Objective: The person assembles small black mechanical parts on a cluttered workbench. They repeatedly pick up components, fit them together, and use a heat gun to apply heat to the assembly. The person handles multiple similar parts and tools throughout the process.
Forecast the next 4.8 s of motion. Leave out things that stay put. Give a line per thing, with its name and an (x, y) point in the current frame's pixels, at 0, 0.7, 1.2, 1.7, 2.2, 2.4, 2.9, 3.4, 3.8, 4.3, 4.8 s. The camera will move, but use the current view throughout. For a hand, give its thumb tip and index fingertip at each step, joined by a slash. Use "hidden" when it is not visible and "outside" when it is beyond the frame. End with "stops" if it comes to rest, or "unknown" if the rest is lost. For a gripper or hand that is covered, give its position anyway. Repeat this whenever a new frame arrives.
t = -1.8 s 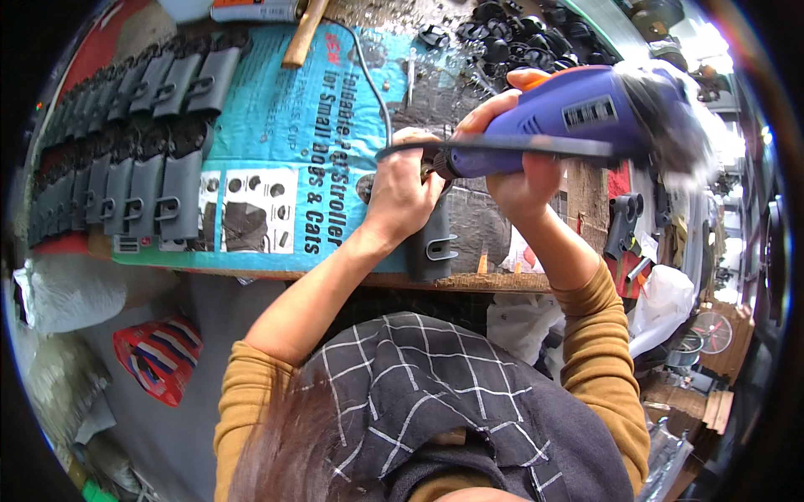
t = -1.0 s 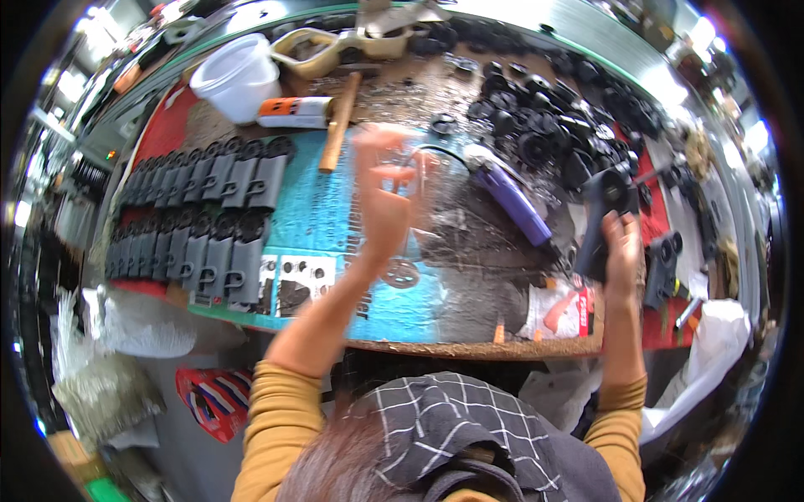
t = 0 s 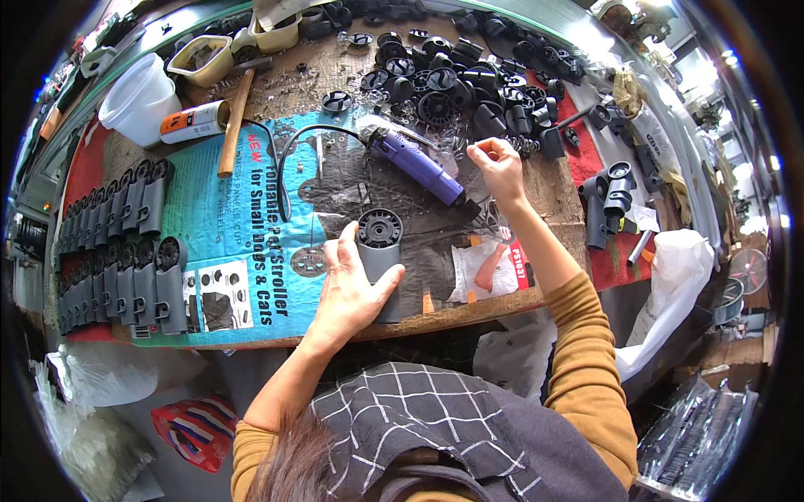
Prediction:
gray plastic joint housing: (382, 261) (396, 277) (397, 282) (397, 282) (398, 283) (400, 282) (400, 286) (409, 288) (403, 279) (391, 281) (393, 288)
round black plastic cap: (489, 120) (489, 120) (480, 125) (410, 236) (397, 228) (388, 237) (389, 239) (425, 251) (406, 262) (380, 238) (378, 242)
small metal coil spring: (472, 149) (384, 236) (388, 235) hidden hidden hidden hidden hidden hidden hidden hidden
left hand: (399, 271)/(351, 222) (403, 272)/(367, 218) (402, 245)/(368, 207) (393, 218)/(394, 214) (400, 271)/(371, 222) (396, 262)/(376, 225) (390, 260)/(375, 244) (426, 240)/(417, 230) (420, 278)/(393, 241) (398, 240)/(373, 217) (402, 258)/(375, 226)
right hand: (468, 149)/(471, 152) (390, 239)/(384, 219) (483, 131)/(495, 129) (430, 255)/(419, 219) (415, 238)/(408, 208) (400, 246)/(390, 220) (397, 255)/(392, 229) (417, 284)/(409, 237) (409, 292)/(410, 257) (397, 254)/(395, 235) (448, 148)/(447, 141)

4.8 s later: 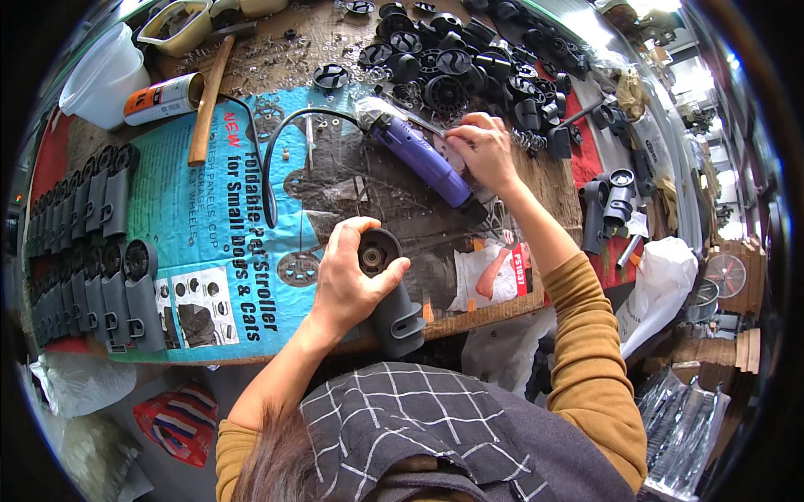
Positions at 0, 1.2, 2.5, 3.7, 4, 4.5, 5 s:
purple electric screwdriver: (421, 159) (421, 159) (421, 159) (536, 226) (533, 226) (499, 278) (489, 276)
round black plastic cap: (379, 250) (385, 239) (381, 237) (382, 232) (382, 230) hidden hidden
small metal fastener: (446, 136) (386, 243) (395, 244) (401, 241) (400, 242) hidden hidden
left hand: (403, 265)/(373, 226) (409, 254)/(378, 211) (403, 251)/(393, 240) (407, 249)/(398, 240) (407, 248)/(398, 239) (405, 251)/(392, 235) (405, 246)/(385, 214)
right hand: (453, 138)/(452, 130) (392, 242)/(395, 238) (398, 240)/(411, 232) (614, 235)/(520, 172) (606, 233)/(514, 165) (517, 309)/(465, 202) (480, 299)/(468, 179)

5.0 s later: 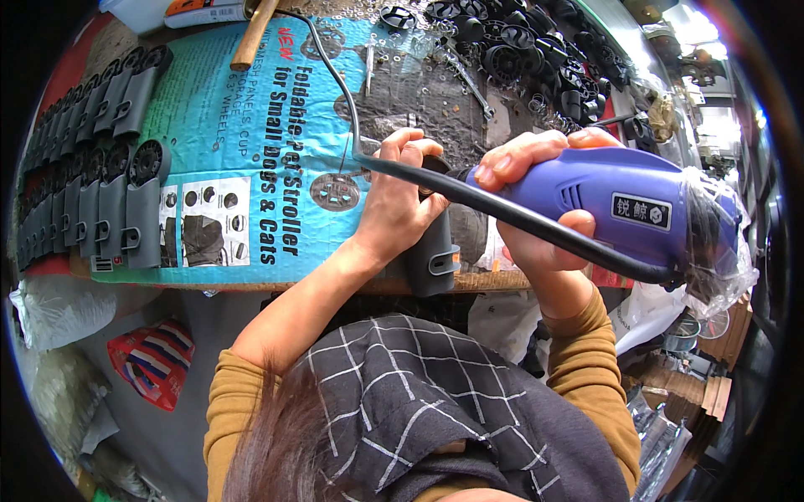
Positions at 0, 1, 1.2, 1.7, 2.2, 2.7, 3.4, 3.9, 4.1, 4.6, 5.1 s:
purple electric screwdriver: (597, 201) (489, 74) (458, 89) (471, 102) stops
gray plastic joint housing: (430, 236) (429, 231) (430, 230) (655, 180) (640, 200) stops
gray plastic joint housing: (143, 205) (143, 205) (143, 205) (143, 205) (231, 186) (443, 219) (452, 222) (452, 222) (452, 222) (452, 222) (441, 219)
round black plastic cap: hidden (434, 178) (429, 177) (664, 170) hidden hidden hidden hidden hidden hidden hidden
small metal coil springs: hidden hidden hidden hidden hidden (531, 112) (473, 171) (533, 171) (528, 168) (489, 112) (452, 170)
left hand: (446, 192)/(435, 155) (440, 181)/(434, 151) (434, 172)/(431, 145) (190, 125)/(170, 117) (250, 194)/(210, 100) (451, 173)/(427, 120) (464, 161)/(470, 152) (507, 83)/(491, 74) (533, 92)/(517, 77) (487, 118)/(480, 126) (448, 192)/(422, 138)
right hand: (581, 223)/(564, 124) (483, 95)/(503, 86) (461, 125)/(493, 97) (643, 170)/(650, 181) (627, 142)/(629, 141) (531, 126)/(541, 115) (475, 185)/(490, 163) (529, 184)/(546, 161) (524, 186)/(544, 157) (526, 157)/(543, 137) (466, 174)/(469, 153)

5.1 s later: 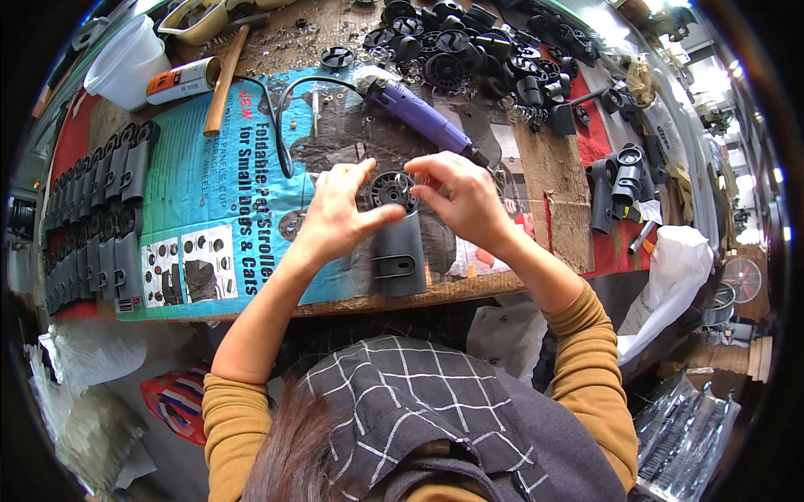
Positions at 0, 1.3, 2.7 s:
gray plastic joint housing: (397, 235) (393, 250) (395, 251)
round black plastic cap: hidden (429, 165) (400, 195)
left hand: (403, 208)/(375, 163) (409, 172)/(414, 146) (395, 236)/(375, 184)
right hand: (415, 187)/(413, 167) (432, 202)/(450, 140) (411, 204)/(406, 180)

